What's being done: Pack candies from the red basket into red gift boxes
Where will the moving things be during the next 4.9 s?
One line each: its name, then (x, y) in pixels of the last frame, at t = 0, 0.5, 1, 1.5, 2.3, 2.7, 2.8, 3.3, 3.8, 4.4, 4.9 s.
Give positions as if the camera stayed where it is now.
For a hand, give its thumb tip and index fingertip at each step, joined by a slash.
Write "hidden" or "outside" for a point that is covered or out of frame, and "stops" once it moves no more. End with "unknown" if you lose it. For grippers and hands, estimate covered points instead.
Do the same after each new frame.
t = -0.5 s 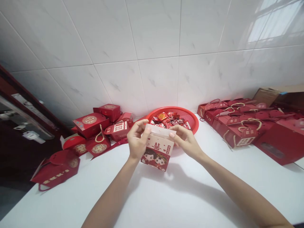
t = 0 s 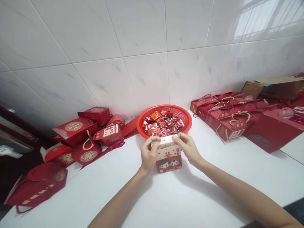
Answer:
left hand: (157, 141)/(160, 142) (160, 144)/(163, 142) (162, 126)/(166, 125) (166, 138)/(169, 132) (171, 115)/(170, 116) (169, 111)/(169, 114) (169, 111)/(169, 114) (169, 110)/(168, 118) (170, 109)/(171, 115) (172, 114)/(171, 113) (168, 117)/(166, 117)
right hand: (172, 136)/(180, 143) (177, 122)/(179, 128) (171, 117)/(171, 119) (173, 118)/(172, 118) (170, 113)/(172, 115) (169, 116)/(172, 114) (170, 116)/(173, 113) (176, 112)/(177, 111) (173, 110)/(177, 113) (180, 109)/(180, 107) (180, 108)/(180, 108)

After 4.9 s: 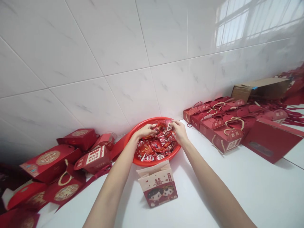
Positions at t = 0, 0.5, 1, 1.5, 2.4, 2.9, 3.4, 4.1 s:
left hand: (160, 133)/(157, 133) (159, 128)/(158, 130) (155, 122)/(156, 125) (159, 128)/(157, 127) (155, 131)/(158, 127) (155, 138)/(157, 131) (164, 134)/(161, 131) (156, 120)/(157, 123)

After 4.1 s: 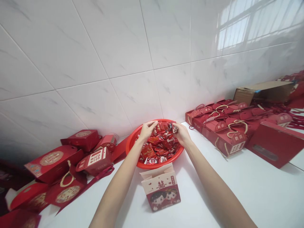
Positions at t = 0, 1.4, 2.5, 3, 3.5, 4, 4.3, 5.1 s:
bunch of dark red wrapped candies: (173, 129) (175, 125) (173, 126) (173, 127) (173, 128) (173, 126) (168, 126) (150, 158)
left hand: (159, 122)/(160, 125) (167, 144)/(169, 141) (165, 143)/(166, 145) (170, 149)/(167, 150) (166, 150)/(169, 151) (163, 139)/(166, 139) (156, 133)/(158, 131) (153, 170)/(155, 170)
right hand: (171, 123)/(173, 124) (175, 121)/(177, 122) (174, 122)/(176, 123) (173, 122)/(176, 124) (173, 123)/(176, 124) (173, 121)/(175, 122) (167, 122)/(168, 122) (149, 154)/(151, 152)

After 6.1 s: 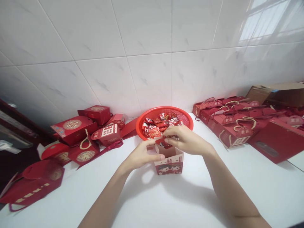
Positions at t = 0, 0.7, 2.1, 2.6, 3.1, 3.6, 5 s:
red and cream gift box with cartoon couple: (169, 159) (169, 159) (173, 161) (174, 163) (199, 159) (281, 146) (266, 147)
left hand: (166, 157)/(166, 148) (165, 153)/(168, 146) (163, 147)/(166, 144) (166, 146)/(166, 147) (164, 144)/(164, 141) (164, 146)/(164, 144) unknown
right hand: (169, 139)/(168, 146) (165, 142)/(160, 144) (182, 140)/(178, 143) (181, 144)/(178, 145) (210, 144)/(208, 146) outside (257, 137)/(256, 136)

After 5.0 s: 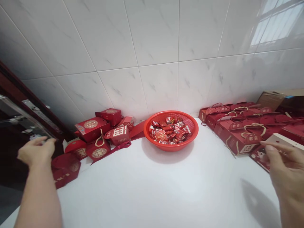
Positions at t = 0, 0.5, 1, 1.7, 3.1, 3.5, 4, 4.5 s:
red and cream gift box with cartoon couple: (272, 152) (281, 155) stops
red gift box with rounded flaps and dark red cord: (65, 170) (76, 164) (87, 159) (166, 170) (167, 173) (170, 173) (170, 179) (170, 169)
right hand: (262, 142)/(262, 142) (227, 145)/(225, 145) (213, 148)/(211, 148) (175, 170)/(173, 169) (188, 178)/(173, 173) (184, 175)/(180, 154) (182, 182)/(182, 161) (183, 179)/(187, 159)

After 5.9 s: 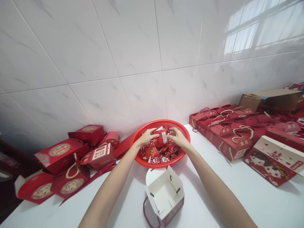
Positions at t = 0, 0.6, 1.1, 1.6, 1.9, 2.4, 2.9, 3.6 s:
red candy packet with white label: (161, 137) (163, 146) (162, 140) (158, 130) (166, 134) hidden hidden hidden
white and red printed candy packet: hidden (161, 133) (174, 127) (167, 146) stops
orange-red candy packet with yellow emblem: (151, 151) (151, 151) (151, 151) (151, 151) (151, 151) (151, 151) (160, 134) (168, 132)
left hand: (161, 135)/(162, 131) (161, 141)/(163, 128) (159, 137)/(160, 131) (155, 129)/(154, 124) (160, 137)/(161, 131) (158, 142)/(161, 134) (157, 133)/(160, 132) (152, 132)/(153, 124)
right hand: (167, 136)/(167, 130) (163, 136)/(165, 138) (173, 127)/(169, 127) (165, 136)/(166, 136) (167, 134)/(166, 135) (170, 133)/(166, 129) (171, 137)/(164, 133) (170, 135)/(168, 131)

